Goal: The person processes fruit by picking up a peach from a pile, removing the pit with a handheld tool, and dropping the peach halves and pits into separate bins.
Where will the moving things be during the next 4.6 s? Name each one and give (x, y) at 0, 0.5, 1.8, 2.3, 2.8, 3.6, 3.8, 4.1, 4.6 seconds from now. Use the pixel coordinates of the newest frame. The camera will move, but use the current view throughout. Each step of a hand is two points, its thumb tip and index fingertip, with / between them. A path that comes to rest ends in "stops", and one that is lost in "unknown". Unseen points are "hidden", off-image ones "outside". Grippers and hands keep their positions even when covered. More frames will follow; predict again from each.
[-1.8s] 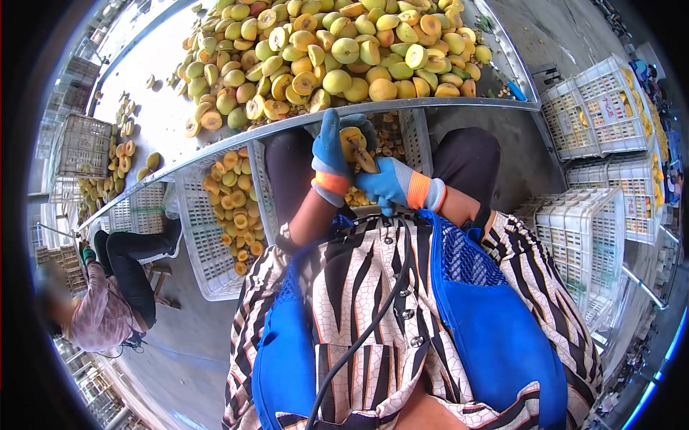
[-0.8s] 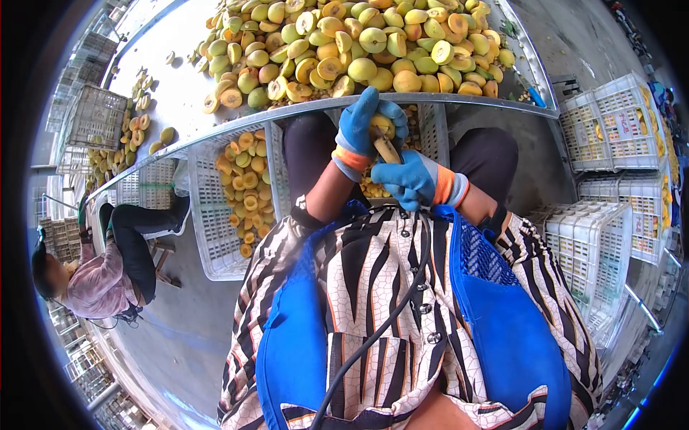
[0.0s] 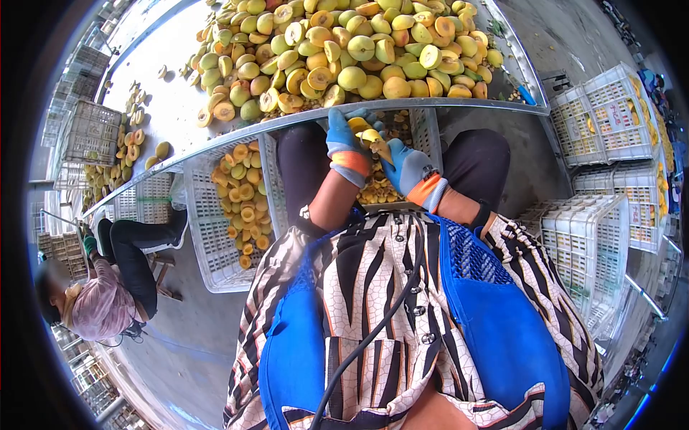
wooden-handled pitting tool: (380, 148) (390, 157) (377, 139) (380, 150) (381, 155) (378, 159) stops
yellow peach half: (290, 102) (290, 102) (356, 129) (368, 133) (374, 139) stops
left hand: (334, 109)/(364, 111) (217, 137)/(218, 130) (344, 110)/(367, 100) (366, 114)/(375, 117) (364, 112)/(382, 123) (358, 109)/(380, 125) (357, 111)/(379, 129) (364, 115)/(385, 133) (356, 111)/(380, 122)
right hand: (384, 162)/(390, 149) (395, 169)/(402, 160) (375, 156)/(386, 146) (372, 166)/(379, 153) (375, 174)/(373, 157) (368, 183)/(377, 189) (366, 186)/(376, 189) (372, 193)/(383, 195) (371, 186)/(374, 188)

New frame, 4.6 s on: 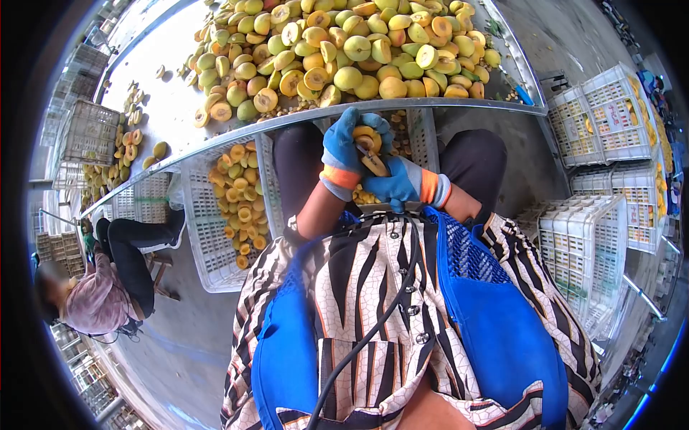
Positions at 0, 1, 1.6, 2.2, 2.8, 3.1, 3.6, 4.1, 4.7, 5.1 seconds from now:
wooden-handled pitting tool: (372, 162) (389, 157) (384, 131) (382, 144) (382, 151) (389, 134) (392, 135) (415, 125) (414, 131) (377, 143)
yellow-green peach half: (315, 78) (289, 76) (328, 111) (366, 134) (370, 136) (369, 136) (372, 135) (380, 149) (344, 133) (330, 120)
left hand: (350, 111)/(374, 122) (310, 82)/(293, 78) (303, 90)/(326, 89) (365, 120)/(377, 111) (352, 113)/(374, 114) (377, 144)/(372, 115) (374, 136)/(374, 116) (390, 162)/(387, 131) (327, 116)/(350, 113) (321, 103)/(337, 94)
right hand: (365, 186)/(368, 189) (385, 165)/(390, 160) (379, 143)/(388, 137) (387, 162)/(394, 149) (380, 163)/(387, 152) (380, 142)/(385, 131) (371, 155)/(377, 139) (396, 133)/(398, 141) (402, 139)/(403, 150) (369, 157)/(381, 155)

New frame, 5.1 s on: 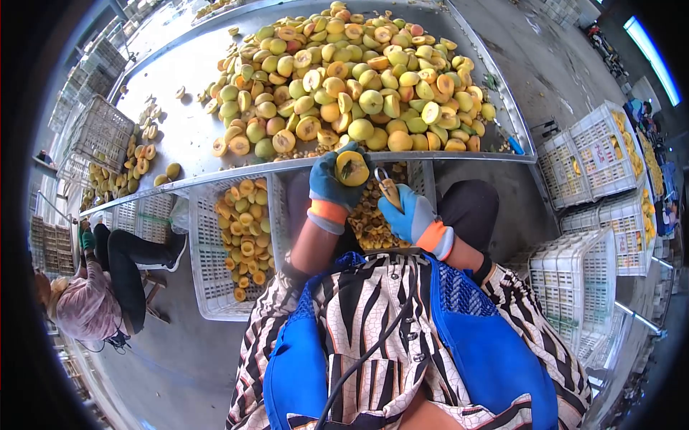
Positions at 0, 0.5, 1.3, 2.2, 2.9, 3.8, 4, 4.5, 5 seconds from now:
yellow-green peach half: (351, 168) (367, 178) (381, 177) (387, 179) (387, 178) (383, 179) (384, 179) (393, 178) (406, 172)
left hand: (344, 152)/(356, 145) (360, 161)/(371, 154) (368, 155)/(383, 158) (384, 163)/(393, 166) (380, 158)/(386, 159) (375, 157)/(388, 165) (375, 155)/(390, 165) (387, 153)/(398, 173) (401, 149)/(407, 166)
right hand: (382, 203)/(391, 201) (378, 203)/(390, 196) (385, 205)/(395, 200) (390, 207)/(391, 199) (383, 202)/(388, 193) (377, 212)/(380, 220) (377, 213)/(381, 220) (380, 219)/(377, 221) (376, 208)/(372, 203)

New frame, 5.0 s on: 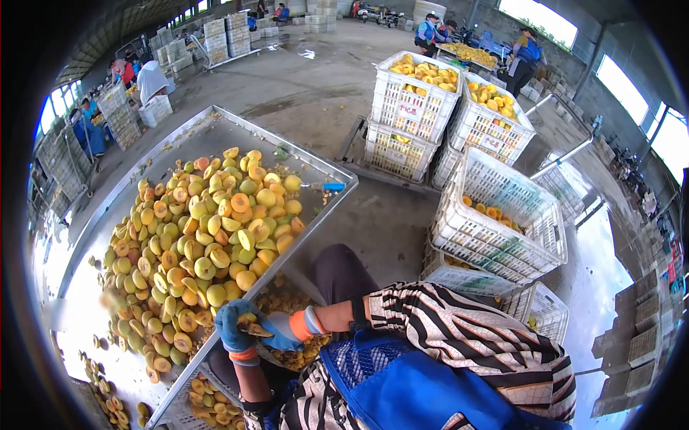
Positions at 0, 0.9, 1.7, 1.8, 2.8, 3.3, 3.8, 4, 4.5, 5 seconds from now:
wooden-handled pitting tool: (256, 329) (254, 342) (262, 338) (264, 343) (290, 325) (272, 321) (253, 329) (255, 330) (262, 331) (266, 332)
orange-fleshed peach half: (182, 342) (182, 342) (182, 342) (182, 342) (180, 340) (190, 340) (233, 327) (236, 327) (240, 331) (247, 331)
left hand: (227, 311)/(245, 313) (228, 324)/(246, 322) (233, 320)/(247, 317) (225, 316)/(236, 312) (182, 342)/(169, 335) (178, 343)/(181, 337) (223, 329)/(219, 314) (236, 328)/(221, 315) (219, 327)/(227, 314) (227, 322)/(236, 311)
right hand: (263, 350)/(259, 348) (267, 359)/(272, 362) (271, 358)/(277, 359) (271, 357)/(271, 354) (293, 332)/(296, 325) (274, 330)/(277, 322) (259, 341)/(263, 331) (261, 342)/(265, 332) (267, 344)/(265, 332) (269, 344)/(267, 334)

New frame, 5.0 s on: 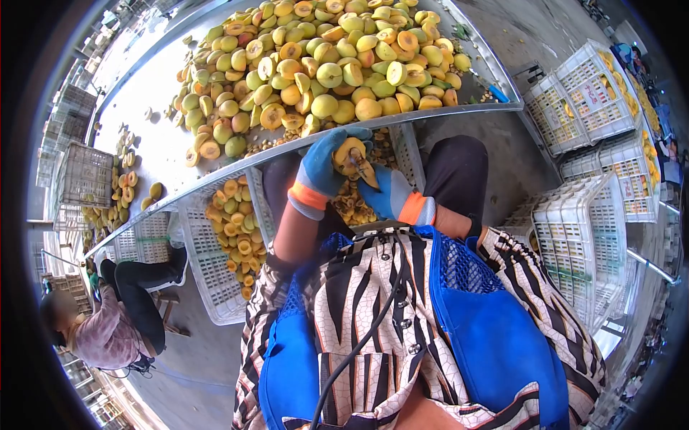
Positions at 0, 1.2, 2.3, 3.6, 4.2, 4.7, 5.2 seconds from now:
wooden-handled pitting tool: (365, 170) (362, 189) (378, 178) (359, 185) (356, 191) (379, 177) (376, 181)
orange-fleshed peach half: (349, 156) (356, 170) hidden hidden hidden hidden hidden
yellow-orange peach half: (293, 120) (293, 120) (287, 111) (346, 167) (347, 171) (331, 164) hidden
left hand: (338, 133)/(355, 128) (348, 137)/(363, 163) (291, 107)/(285, 107) (330, 133)/(351, 152) (336, 136)/(350, 162) (318, 127)/(342, 148) (251, 128)/(239, 122)
right hand: (359, 184)/(364, 173) (373, 204)/(390, 207) (376, 187)/(383, 180) (355, 196)/(357, 188) (353, 212)/(356, 216) (380, 197)/(388, 203) (373, 189)/(378, 188)

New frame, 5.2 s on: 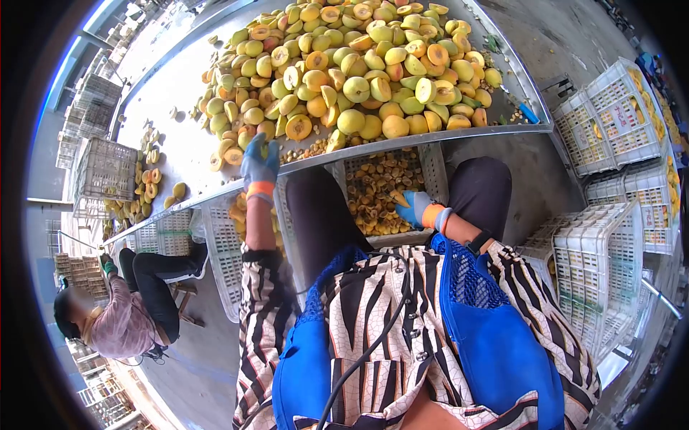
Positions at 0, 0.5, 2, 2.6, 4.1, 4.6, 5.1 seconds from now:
wooden-handled pitting tool: (399, 199) (400, 195) (380, 188) (381, 200) (399, 197) (380, 195) (398, 203)
orange-fleshed peach half: (298, 127) (302, 123) (362, 181) (372, 185) (395, 176) (379, 174) (354, 170)
left hand: (275, 142)/(263, 135) (313, 131)/(300, 110) (342, 153)/(366, 151) (363, 164)/(382, 171) (386, 143)/(406, 157) (360, 141)/(386, 149) (353, 150)/(363, 159)
right hand: (396, 208)/(402, 206) (396, 207)/(403, 202) (371, 201)/(378, 191) (375, 225)/(381, 232) (386, 225)/(395, 225) (376, 224)/(382, 229) (401, 232)/(405, 234)

